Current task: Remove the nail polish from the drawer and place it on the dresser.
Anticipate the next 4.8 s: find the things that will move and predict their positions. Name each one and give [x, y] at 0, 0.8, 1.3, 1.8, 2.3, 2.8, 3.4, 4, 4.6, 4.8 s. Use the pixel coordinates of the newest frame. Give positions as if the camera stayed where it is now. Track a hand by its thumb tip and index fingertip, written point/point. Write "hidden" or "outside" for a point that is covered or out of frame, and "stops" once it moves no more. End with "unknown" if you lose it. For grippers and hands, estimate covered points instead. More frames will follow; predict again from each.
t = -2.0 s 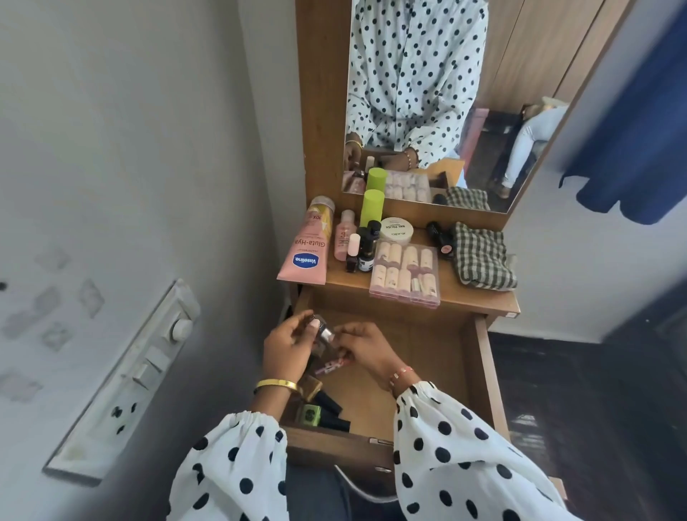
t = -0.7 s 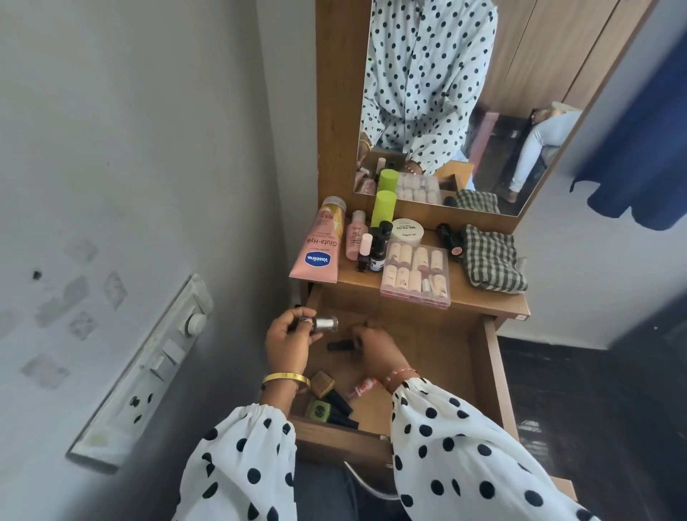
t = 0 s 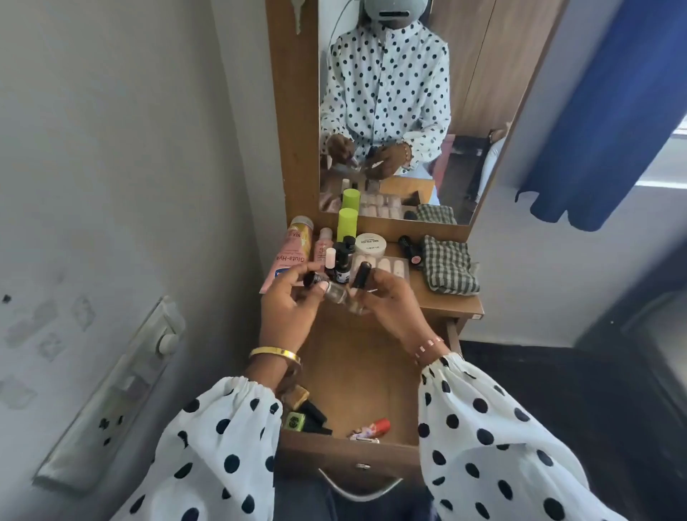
silver nail polish with black cap: [325, 288] [381, 223] [393, 229] [395, 231] [395, 236] stops
dark pink nail polish with black cap: [360, 287] [411, 219] [406, 225] [405, 226] [403, 229] [407, 244] stops
pink and red lip balm tube: [371, 431] [371, 431] [371, 431] [371, 431] [371, 431] [371, 431] [371, 431] [362, 430] [315, 358] [306, 351]
left hand: [324, 284]/[325, 265] [382, 224]/[388, 212] [395, 229]/[396, 216] [393, 224]/[394, 216] [394, 231]/[394, 226] [387, 234]/[392, 225] [339, 352]/[348, 349] [323, 361]/[332, 362] [303, 349]/[303, 339] [294, 345]/[292, 333]
right hand: [352, 296]/[349, 285] [404, 227]/[408, 223] [402, 224]/[407, 226] [407, 224]/[407, 222] [410, 224]/[406, 221] [423, 229]/[415, 226] [368, 391]/[360, 386] [379, 425]/[375, 419] [336, 374]/[334, 378] [315, 417]/[326, 416]

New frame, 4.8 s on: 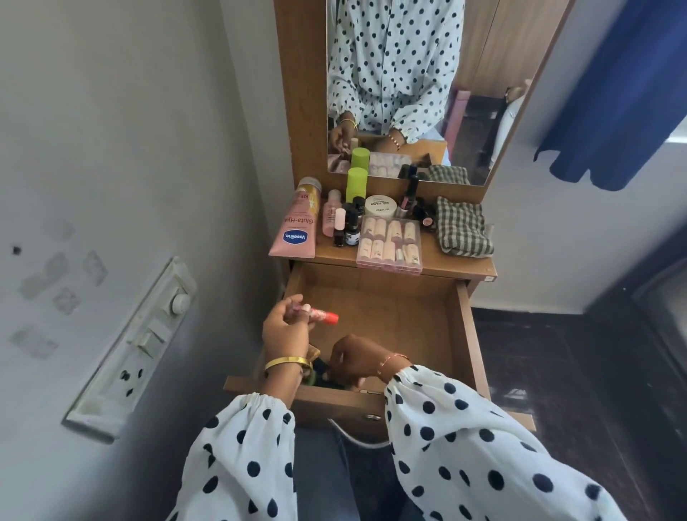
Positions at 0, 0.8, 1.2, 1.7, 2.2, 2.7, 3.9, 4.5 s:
pink and red lip balm tube: [316, 314] [320, 296] [364, 225] [399, 216] stops
orange nail polish with black cap: [316, 358] [338, 316] [388, 244] [431, 226] stops
green nail polish with black cap: [319, 379] [319, 379] [319, 379] hidden hidden hidden [322, 371] [341, 315]
left hand: [304, 307]/[302, 296] [309, 291]/[307, 278] [354, 221]/[352, 205] [390, 211]/[402, 198] [399, 211]/[402, 194] [394, 214]/[389, 193] [319, 314]/[328, 311] [340, 316]/[339, 307]
right hand: [326, 375]/[336, 375] [350, 302]/[350, 297] [400, 225]/[401, 225] [434, 208]/[431, 208] [429, 213]/[432, 205] [437, 209]/[441, 198] [331, 365]/[334, 369] [346, 297]/[347, 302]

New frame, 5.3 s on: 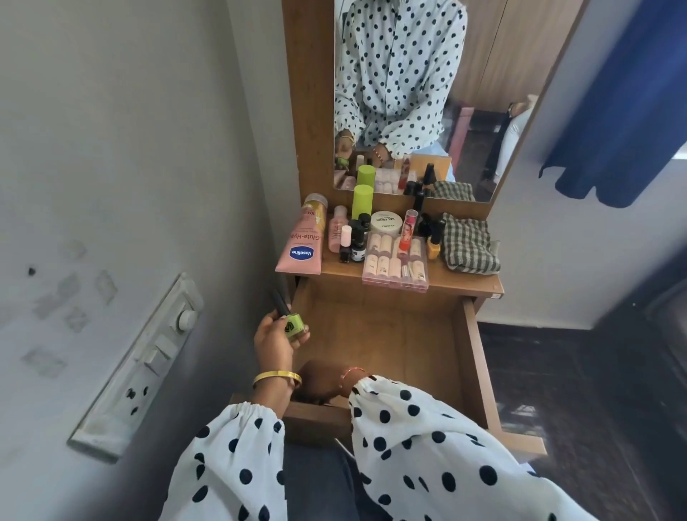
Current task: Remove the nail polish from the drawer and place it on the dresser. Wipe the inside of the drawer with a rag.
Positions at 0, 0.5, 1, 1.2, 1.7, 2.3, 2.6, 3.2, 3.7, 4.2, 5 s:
green nail polish with black cap: [289, 316] [321, 326] [344, 322] [363, 294] [445, 256] [438, 261] stops
green and white checked rag: [470, 245] [470, 245] [470, 245] [470, 245] [470, 245] [470, 245] [470, 245] [478, 239] [513, 237] [515, 299] [457, 350]
left hand: [283, 319]/[283, 309] [324, 322]/[318, 316] [344, 321]/[343, 314] [351, 293]/[354, 285] [378, 290]/[384, 274] [386, 292]/[391, 275] [416, 293]/[427, 278] [442, 305]/[453, 295] [455, 307]/[465, 300] [466, 281]/[473, 291] [406, 349]/[421, 350]

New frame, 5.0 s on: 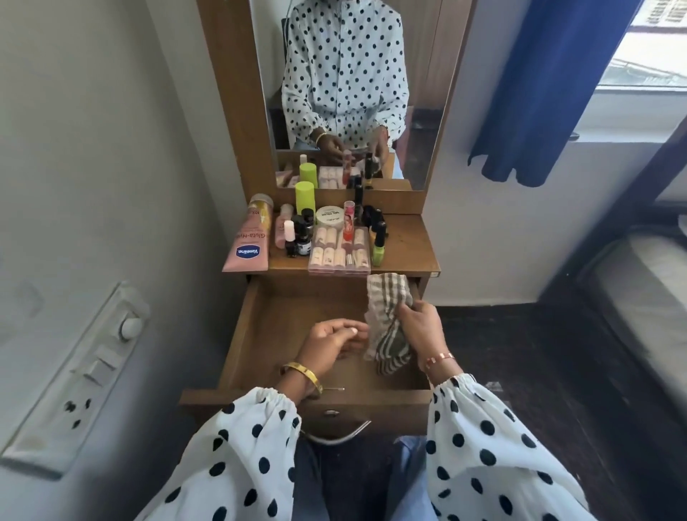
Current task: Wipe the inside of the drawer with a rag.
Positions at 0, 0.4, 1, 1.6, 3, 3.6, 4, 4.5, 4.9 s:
green and white checked rag: [389, 321] [345, 349] [365, 315] [354, 313] [336, 311] [311, 342] [306, 350] [360, 365] [301, 365]
left hand: [352, 330]/[367, 330] [291, 316]/[301, 309] [251, 319]/[259, 309] [228, 318]/[228, 308] [250, 315]/[256, 307] [255, 317]/[263, 309] [251, 313]/[257, 306] stops
right hand: [399, 306]/[392, 312] [358, 353]/[361, 349] [375, 322]/[375, 318] [354, 316]/[366, 303] [352, 323]/[353, 298] [321, 350]/[321, 324] [318, 353]/[305, 334] [376, 368]/[377, 357] [308, 356]/[311, 344]

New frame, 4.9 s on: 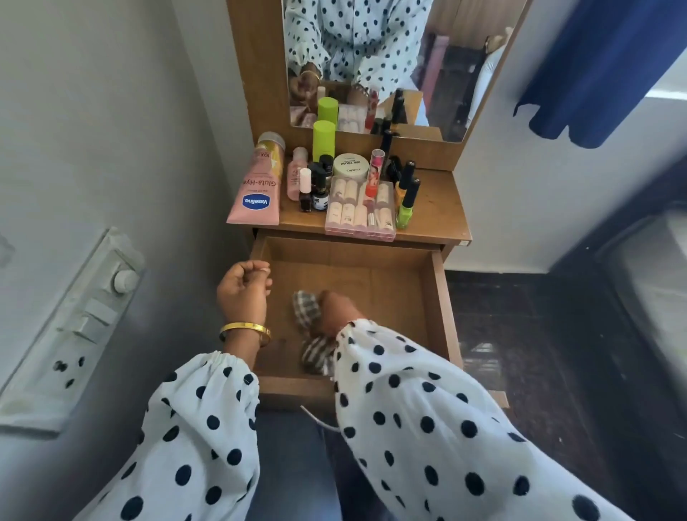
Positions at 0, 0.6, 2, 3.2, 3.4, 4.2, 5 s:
green and white checked rag: [312, 331] [383, 282] [276, 264] [282, 283] [275, 268] [340, 352] [383, 365]
left hand: [260, 268]/[267, 265] [262, 270]/[269, 266] [243, 297]/[247, 276] [242, 284]/[248, 277] [242, 283]/[249, 277] [249, 275]/[252, 258] [296, 285]/[300, 273]
right hand: [318, 320]/[321, 307] [390, 284]/[388, 276] [267, 264]/[278, 252] [283, 288]/[284, 281] [273, 269]/[276, 257] [355, 364]/[352, 361] [389, 354]/[388, 348]

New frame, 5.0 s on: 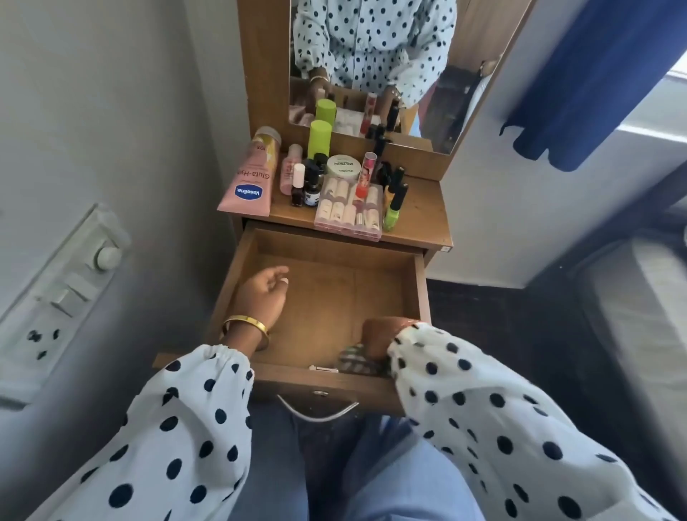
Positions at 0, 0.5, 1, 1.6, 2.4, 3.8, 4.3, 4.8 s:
green and white checked rag: [361, 361] [406, 276] [410, 320] [369, 364] [383, 266] [381, 262] [259, 257] [256, 346]
left hand: [282, 276]/[287, 265] [304, 301]/[312, 291] [302, 297]/[310, 284] [297, 293]/[308, 285] [256, 267]/[265, 250] [228, 276]/[233, 254] [227, 268]/[234, 253] [227, 264]/[232, 254]
right hand: [367, 351]/[367, 346] [381, 284]/[382, 285] [368, 331]/[371, 332] [360, 366]/[356, 367] [388, 276]/[400, 272] [386, 269]/[407, 269] [256, 256]/[260, 240] [254, 345]/[246, 338]

